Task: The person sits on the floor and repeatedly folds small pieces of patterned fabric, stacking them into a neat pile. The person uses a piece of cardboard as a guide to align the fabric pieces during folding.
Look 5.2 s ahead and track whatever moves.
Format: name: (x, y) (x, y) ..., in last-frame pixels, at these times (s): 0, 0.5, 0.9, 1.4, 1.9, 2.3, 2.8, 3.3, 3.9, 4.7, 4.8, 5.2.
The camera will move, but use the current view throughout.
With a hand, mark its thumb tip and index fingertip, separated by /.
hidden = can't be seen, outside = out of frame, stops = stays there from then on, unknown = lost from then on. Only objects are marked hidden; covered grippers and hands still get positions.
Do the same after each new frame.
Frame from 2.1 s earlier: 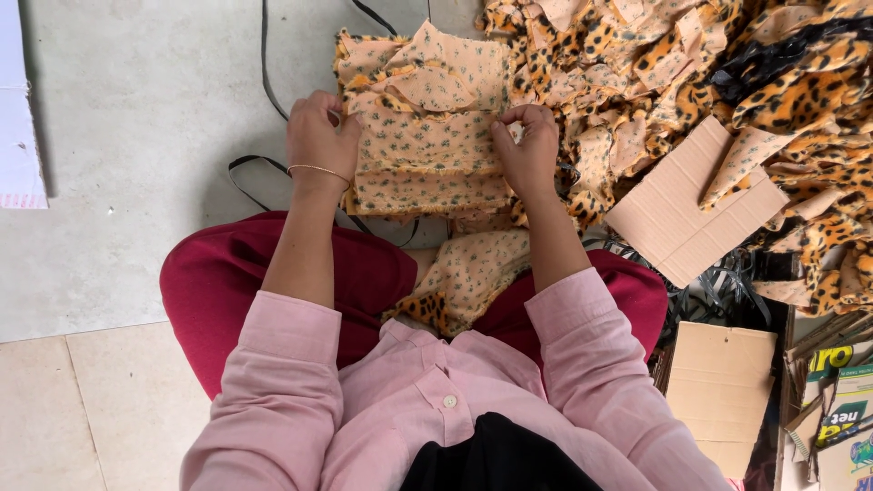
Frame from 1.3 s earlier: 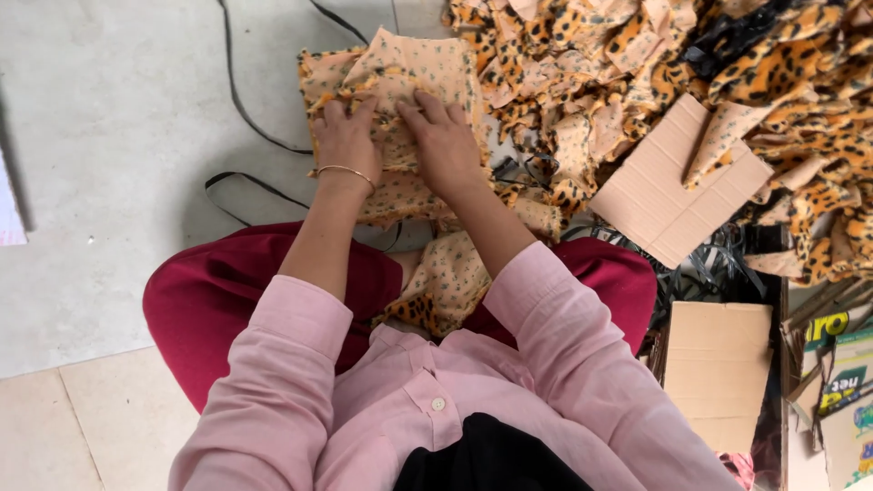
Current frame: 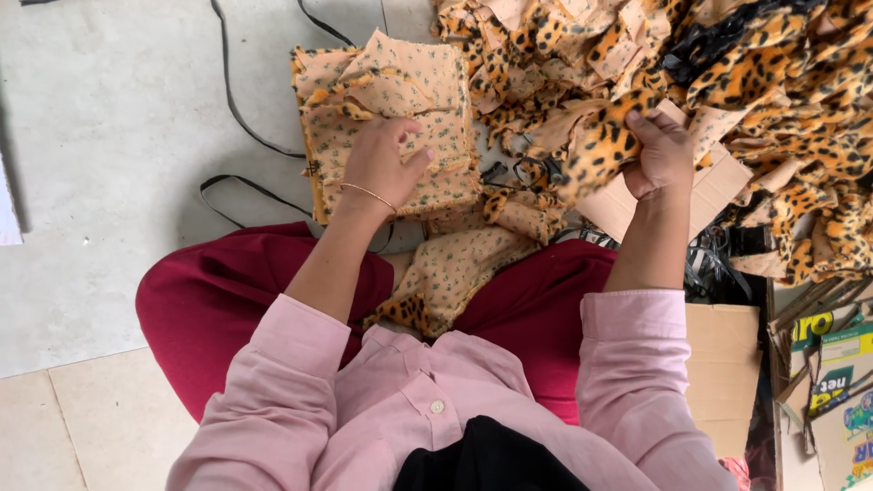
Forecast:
wide leopard-print fabric piece: (600, 143) (384, 154) (413, 138) (373, 100) (369, 93) (376, 101) stops
peach spotted fabric strip: hidden hidden hidden hidden (523, 136) (523, 136) (529, 139) (432, 105) (391, 178) (408, 171) stops
left hand: (432, 158)/(420, 134) (313, 103)/(338, 111) (409, 142)/(412, 146) (316, 107)/(293, 67) (359, 134)/(366, 109) (364, 139)/(363, 111) (394, 144)/(390, 123) (403, 123)/(353, 87) (349, 172)/(333, 165) (332, 161)/(331, 136) (360, 152)/(367, 135) (392, 146)/(386, 104)
right hand: (628, 112)/(633, 114) (420, 163)/(412, 150) (434, 168)/(426, 108) (431, 89)/(443, 60) (387, 129)/(377, 98) (399, 119)/(393, 103) (540, 146)/(541, 133) (458, 115)/(451, 95) (436, 175)/(436, 146) (473, 143)/(466, 133) (446, 142)/(434, 121) (407, 139)/(392, 103)

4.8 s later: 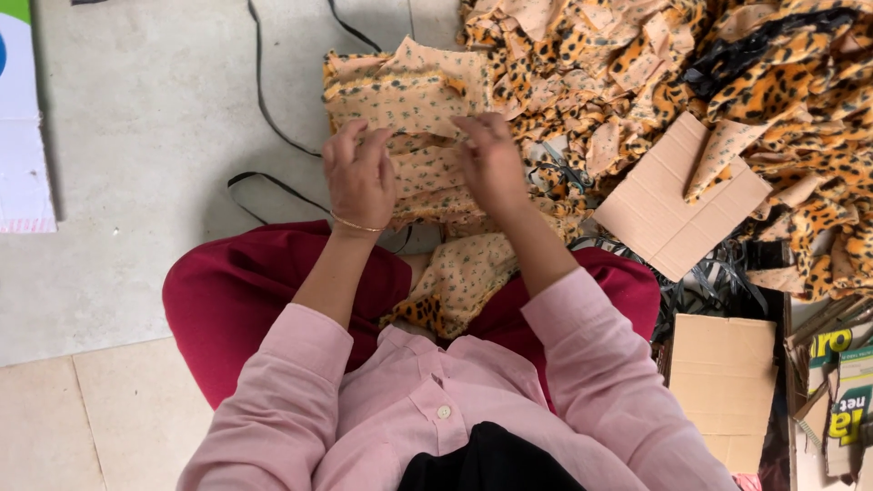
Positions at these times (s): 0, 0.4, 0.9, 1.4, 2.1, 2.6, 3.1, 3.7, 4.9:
peach spotted fabric piece: hidden hidden hidden (602, 89) (585, 111) (408, 126) (409, 118) (420, 117) (417, 113)
left hand: (381, 150)/(390, 133) (411, 145)/(407, 105) (423, 140)/(408, 94) (428, 147)/(409, 110) (421, 165)/(415, 138) (361, 128)/(345, 128) (376, 152)/(370, 147) (359, 130)/(376, 101) (426, 173)/(429, 136)
right hand: (465, 142)/(455, 121) (426, 139)/(413, 103) (562, 108)/(578, 97) (626, 71)/(621, 95) (580, 111)/(591, 103) (458, 125)/(459, 115) (465, 110)/(458, 95) (480, 107)/(471, 90) (436, 162)/(449, 117)

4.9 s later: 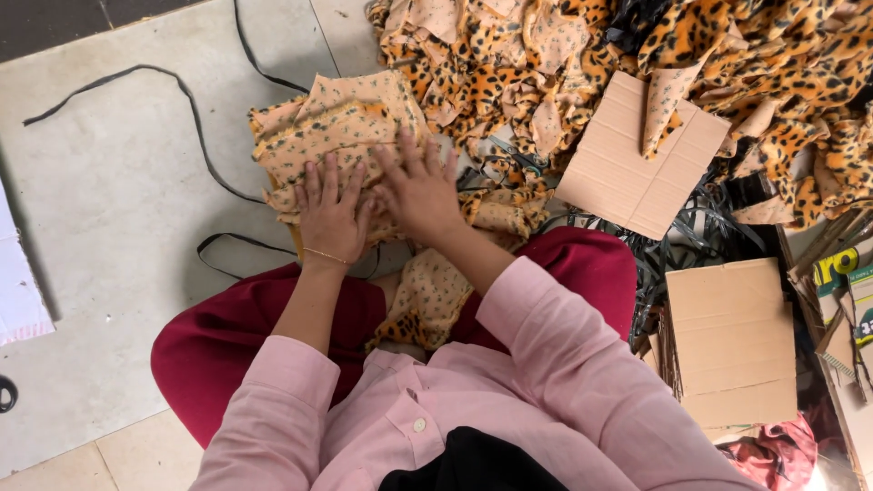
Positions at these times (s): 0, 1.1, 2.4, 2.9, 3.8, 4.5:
small leopard-print fabric scrap: hidden (515, 109) (361, 137) (348, 137) stops
small leopard-print fabric scrap: hidden hidden hidden (466, 83) (468, 118) (447, 129)
left hand: (371, 200)/(363, 165) (494, 121)/(475, 81) (337, 142)/(317, 128) (450, 96)/(452, 83) (470, 80)/(464, 64) (478, 123)/(473, 109)
right hand: (373, 188)/(375, 143) (522, 121)/(519, 105) (395, 138)/(395, 116) (475, 92)/(475, 74) (490, 97)/(495, 87) (446, 151)/(455, 150)

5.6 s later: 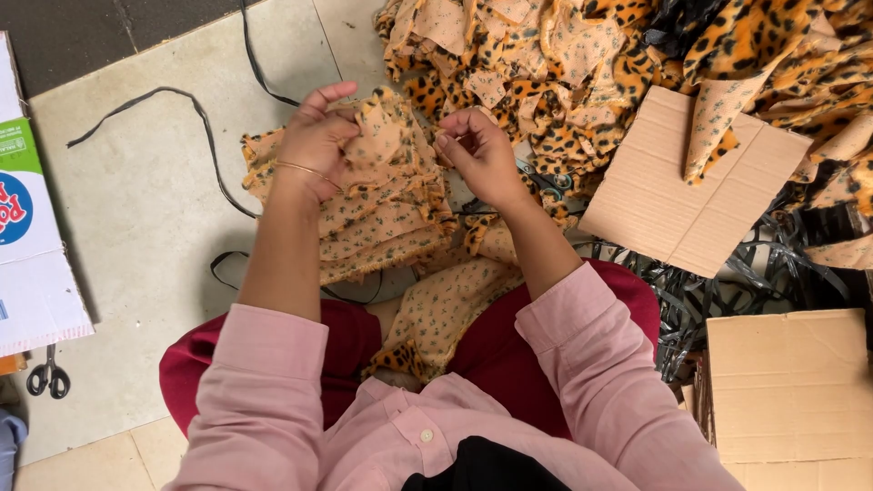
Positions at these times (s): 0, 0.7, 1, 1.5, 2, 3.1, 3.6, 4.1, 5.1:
small peach fabric patch: hidden (452, 143) (461, 140) (448, 135) (406, 141) (320, 196) hidden hidden hidden
small peach spotted fabric scrap: hidden hidden hidden hidden hidden hidden hidden (489, 140) (458, 178)
left hand: (356, 135)/(355, 89) (341, 124)/(353, 81) (362, 129)/(358, 122) (426, 139)/(423, 130) (405, 139)/(373, 118) (309, 200)/(305, 200) (419, 160)/(424, 146) (486, 163)/(482, 118) (448, 114)/(468, 136)
right hand: (442, 137)/(442, 129) (448, 140)/(446, 137) (488, 133)/(482, 127) (463, 147)/(462, 137) (452, 124)/(458, 92) (323, 204)/(321, 200) (441, 144)/(441, 134) (499, 134)/(500, 135) (452, 175)/(445, 168)

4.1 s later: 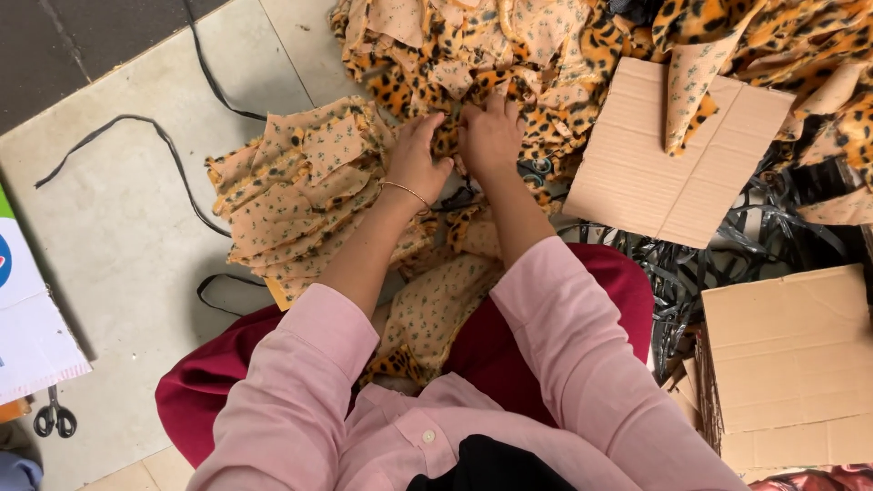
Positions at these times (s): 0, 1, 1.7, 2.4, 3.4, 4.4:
small peach spotted fabric scrap: (454, 134) (416, 182) (347, 151) (328, 160) stops
tiny leopard-print fabric scrap: hidden hidden hidden (406, 152) (333, 215) (356, 207)
left hand: (452, 160)/(443, 113) (396, 119)/(423, 137) (332, 160)/(319, 134) (366, 182)/(343, 137) (342, 219)/(338, 206) (344, 229)/(334, 225)
right hand: (465, 126)/(467, 127) (411, 181)/(402, 174) (370, 162)/(378, 161) (399, 146)/(397, 130) (345, 225)/(341, 214) (418, 152)/(404, 151)

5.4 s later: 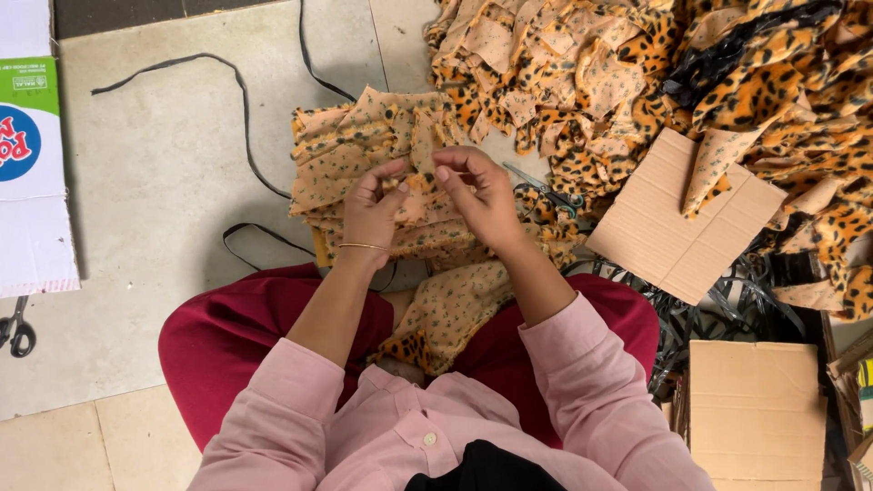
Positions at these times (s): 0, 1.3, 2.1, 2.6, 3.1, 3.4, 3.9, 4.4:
tiny leopard-print fabric scrap: (413, 196) (353, 130) hidden hidden hidden hidden hidden hidden
narrow peach fabric scrap: (517, 106) (515, 106) (410, 132) (351, 192) (362, 235) (363, 235) (405, 218) (405, 218)
left hand: (406, 185)/(401, 163) (368, 141)/(361, 141) (407, 150)/(392, 87) (352, 205)/(345, 172) (346, 250)/(348, 221) (337, 238)/(334, 228) (370, 221)/(369, 216) (399, 209)/(400, 204)
right hand: (442, 170)/(435, 157) (480, 125)/(479, 116) (436, 132)/(429, 124) (393, 182)/(383, 178) (402, 234)/(398, 230) (388, 237)/(394, 236) (438, 184)/(438, 181) (489, 173)/(474, 142)

